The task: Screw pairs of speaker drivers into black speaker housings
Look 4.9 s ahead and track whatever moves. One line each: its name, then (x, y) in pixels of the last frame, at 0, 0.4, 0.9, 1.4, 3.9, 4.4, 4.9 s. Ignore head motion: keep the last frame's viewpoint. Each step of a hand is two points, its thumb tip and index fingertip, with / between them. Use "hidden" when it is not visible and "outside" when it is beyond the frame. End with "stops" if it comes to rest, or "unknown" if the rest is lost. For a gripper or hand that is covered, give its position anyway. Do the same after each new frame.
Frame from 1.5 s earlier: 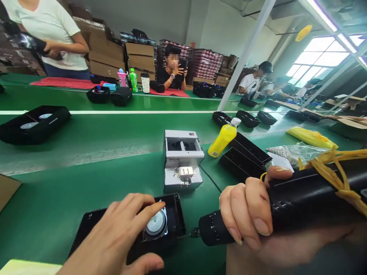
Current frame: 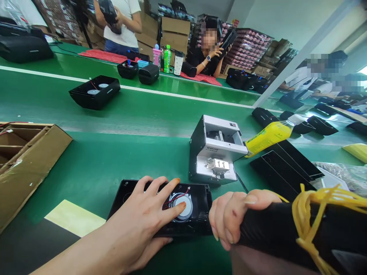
black electric screwdriver: (298, 228) (292, 248) outside (358, 131) (224, 234) (200, 269) (338, 229)
left hand: (174, 234)/(186, 208) (173, 237)/(185, 210) (170, 227)/(187, 208) (157, 223)/(182, 207) (159, 239)/(175, 210) (157, 240)/(173, 213) (158, 236)/(179, 211)
right hand: (251, 209)/(239, 241) (268, 234)/(233, 249) unknown

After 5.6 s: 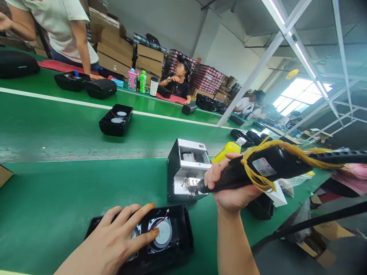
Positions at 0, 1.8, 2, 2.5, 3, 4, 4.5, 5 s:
black electric screwdriver: (255, 167) (245, 249) (211, 259) (191, 253) (180, 261) (165, 272) (200, 266) (234, 200)
black speaker housing with two drivers: (140, 237) (142, 241) (139, 243) (138, 243) (137, 243) (135, 243) (137, 246) (144, 249)
left hand: (122, 267)/(159, 234) (112, 274)/(135, 242) outside/(135, 243) outside/(137, 242) outside/(136, 243) outside/(135, 246) outside/(135, 244) outside/(137, 242)

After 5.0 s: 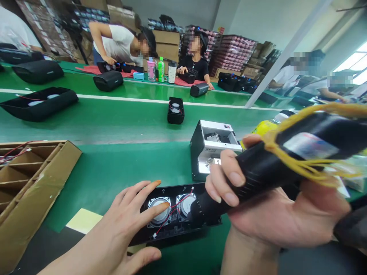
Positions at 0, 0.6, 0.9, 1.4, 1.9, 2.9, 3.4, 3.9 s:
black electric screwdriver: (275, 162) (294, 163) (305, 175) (240, 219) (223, 223) (256, 222) (285, 213) (311, 205)
left hand: (154, 239)/(169, 205) (155, 219)/(170, 204) (157, 229)/(172, 206) (155, 234)/(172, 210) (154, 235)/(172, 208) (158, 220)/(172, 209) (167, 221)/(164, 227) (163, 227)/(163, 230)
right hand: (343, 156)/(256, 139) (359, 186)/(258, 148) unknown

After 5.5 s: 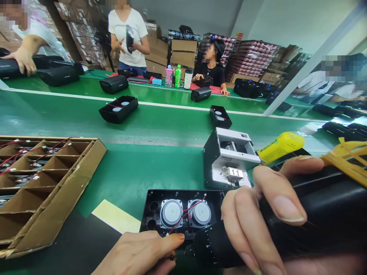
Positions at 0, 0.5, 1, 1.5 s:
black electric screwdriver: (304, 218) (289, 208) (269, 212) (254, 215)
left hand: (168, 254)/(183, 239) (170, 257)/(186, 240) (177, 270)/(187, 226) (163, 245)/(176, 211)

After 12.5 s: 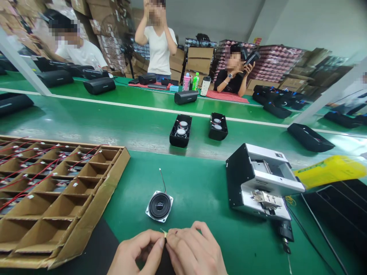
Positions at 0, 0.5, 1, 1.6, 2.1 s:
yellow backing sheet with black foam strips: (165, 260) (152, 254) (141, 249) (148, 247) (148, 247)
speaker driver with red and black wire: (160, 206) (160, 206) (160, 206) (166, 216) (169, 264)
black foam strip: hidden (210, 238) (277, 257) (219, 243) (187, 242)
right hand: (172, 237)/(167, 242) (265, 219)/(257, 221) (264, 208)/(248, 199) (198, 210)/(194, 215) (179, 241)/(179, 249)

